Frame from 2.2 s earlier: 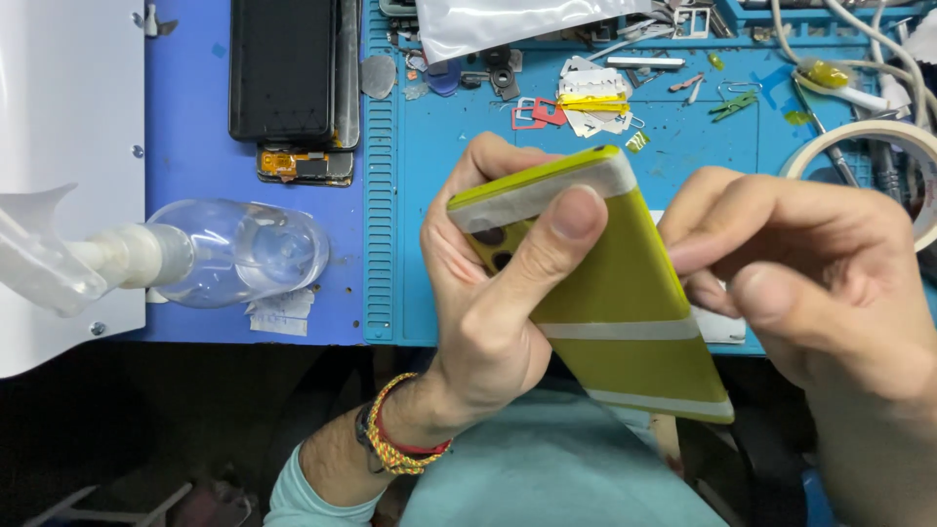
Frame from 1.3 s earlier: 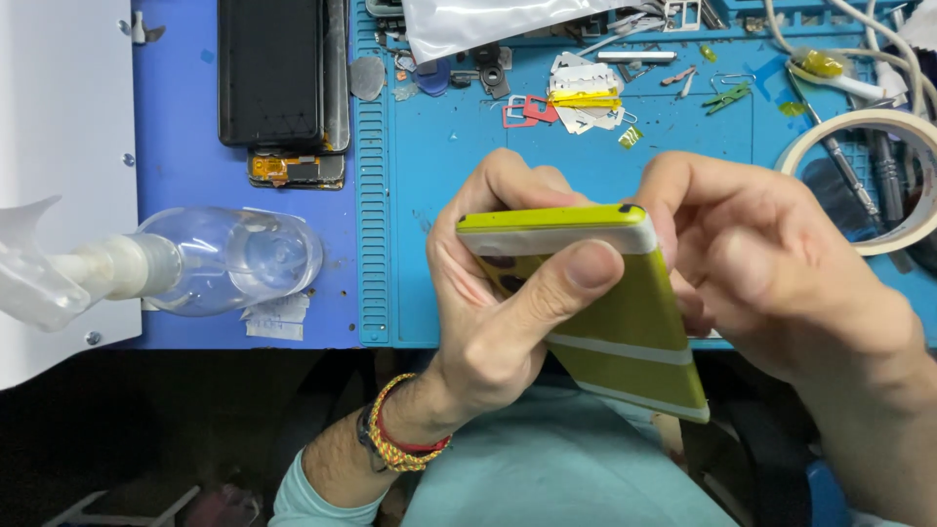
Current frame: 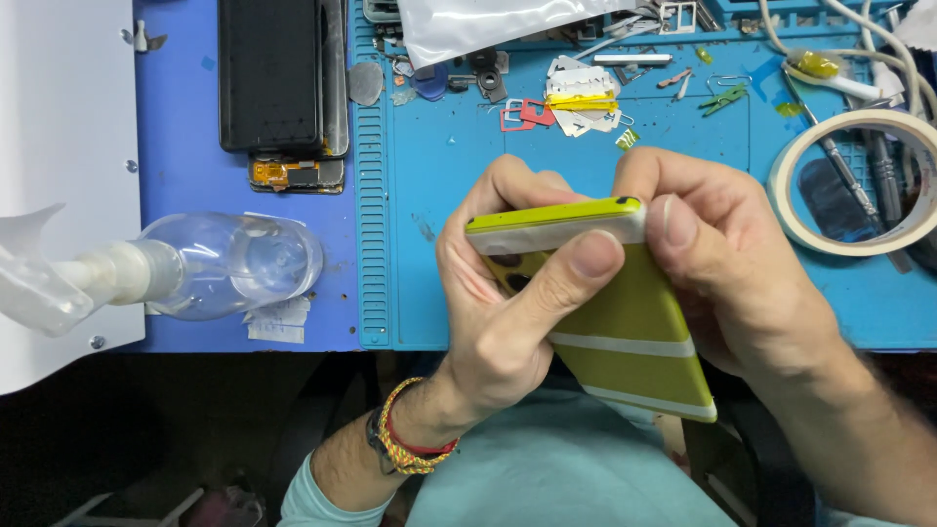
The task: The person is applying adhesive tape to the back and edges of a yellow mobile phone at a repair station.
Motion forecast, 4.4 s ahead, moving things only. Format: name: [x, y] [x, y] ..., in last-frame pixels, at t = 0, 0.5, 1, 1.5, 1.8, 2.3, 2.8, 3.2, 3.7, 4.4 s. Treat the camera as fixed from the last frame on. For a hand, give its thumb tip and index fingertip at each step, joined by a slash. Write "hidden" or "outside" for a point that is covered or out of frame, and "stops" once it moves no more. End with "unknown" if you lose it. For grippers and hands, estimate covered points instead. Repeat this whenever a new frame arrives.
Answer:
yellow phone with tape strips: [606, 307] [583, 294] [585, 285] [595, 279] [582, 272] [644, 234] [644, 309] [615, 296] [622, 309] [646, 331]
left hand: [603, 259]/[570, 233] [566, 240]/[538, 211] [576, 221]/[565, 204] [581, 200]/[571, 184] [562, 191]/[548, 181] [498, 167]/[572, 96] [627, 270]/[634, 258] [605, 273]/[618, 252] [607, 286]/[624, 262] [607, 314]/[640, 273]
right hand: [669, 209]/[634, 244] [633, 267]/[630, 235] [638, 283]/[640, 202] [918, 111]/[823, 96] [723, 172]/[694, 152] [710, 187]/[721, 120] [660, 211]/[672, 119] [648, 224]/[635, 139] [665, 218]/[638, 136] [735, 253]/[681, 131]

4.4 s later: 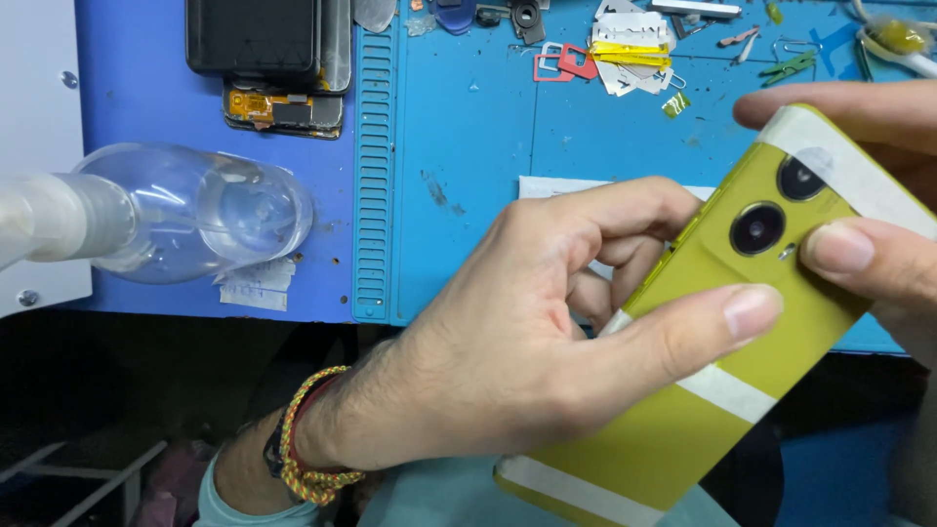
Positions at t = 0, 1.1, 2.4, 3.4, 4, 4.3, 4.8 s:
yellow phone with tape strips: [717, 334] [712, 332] [729, 296] [737, 289] [713, 246] [745, 306] [704, 317]
left hand: [733, 326]/[743, 269] [711, 288]/[717, 308] [683, 308]/[682, 309] [701, 304]/[723, 269] [670, 230]/[688, 201] [783, 353]/[802, 179] [776, 340]/[782, 281]
right hand: [817, 250]/[763, 99] [780, 290]/[724, 193] [755, 311]/[749, 256] [734, 317]/[780, 283] [803, 267]/[838, 171] [777, 320]/[799, 223] [856, 292]/[802, 260]

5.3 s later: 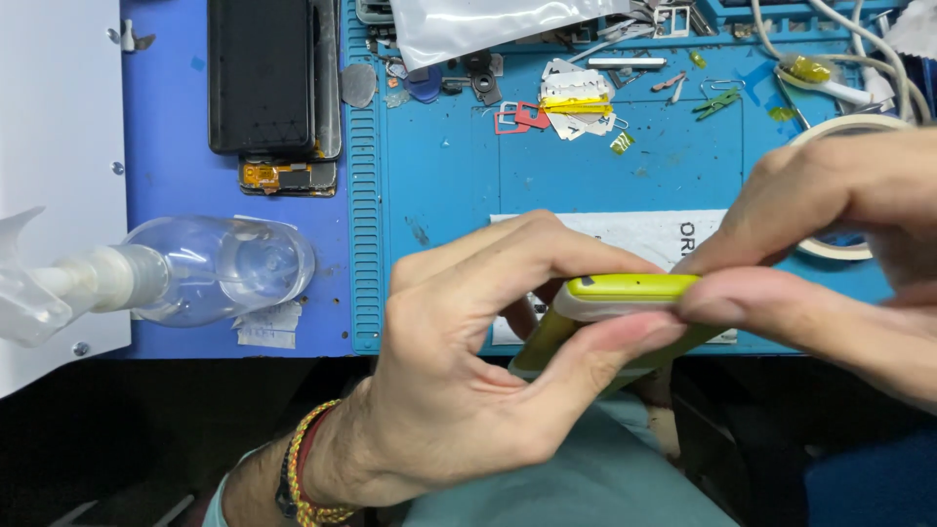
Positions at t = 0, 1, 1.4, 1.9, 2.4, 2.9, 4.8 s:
yellow phone with tape strips: [615, 322] [638, 295] [629, 287] [642, 287] [662, 283] [605, 230] [577, 162]
left hand: [662, 334]/[640, 287] [682, 313]/[651, 266] [692, 299]/[672, 255] [660, 256]/[650, 214] [673, 251]/[689, 211] [571, 139]/[552, 99] [455, 107]/[602, 24]
right hand: [764, 305]/[706, 271] [774, 273]/[768, 226] [729, 276]/[773, 222] [728, 211]/[728, 174] [663, 219]/[729, 203] [744, 241]/[694, 140] unknown

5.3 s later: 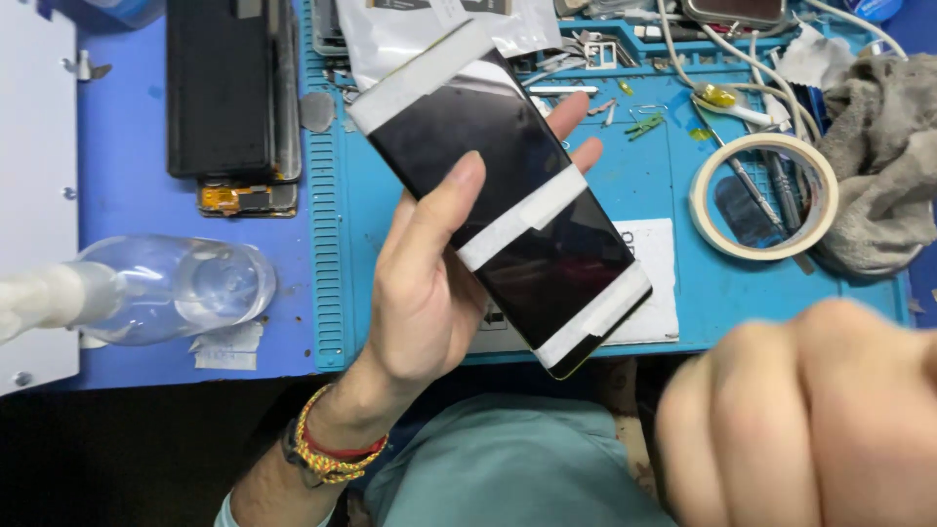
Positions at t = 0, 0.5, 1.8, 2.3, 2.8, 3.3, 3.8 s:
yellow phone with tape strips: [502, 202] [554, 248] [552, 223] [561, 194] [561, 212] [544, 183] [583, 283]
left hand: [473, 172]/[538, 95] [512, 226]/[497, 110] [547, 218]/[558, 147] [522, 220]/[551, 194] [532, 263]/[553, 206] [499, 226]/[541, 178] [412, 393]/[420, 330]
right hand: [927, 471]/[877, 506] [602, 160]/[592, 180] [593, 193]/[598, 213] [614, 154]/[607, 179] [694, 84]/[640, 162] [635, 203]/[616, 186] [655, 254]/[640, 245]

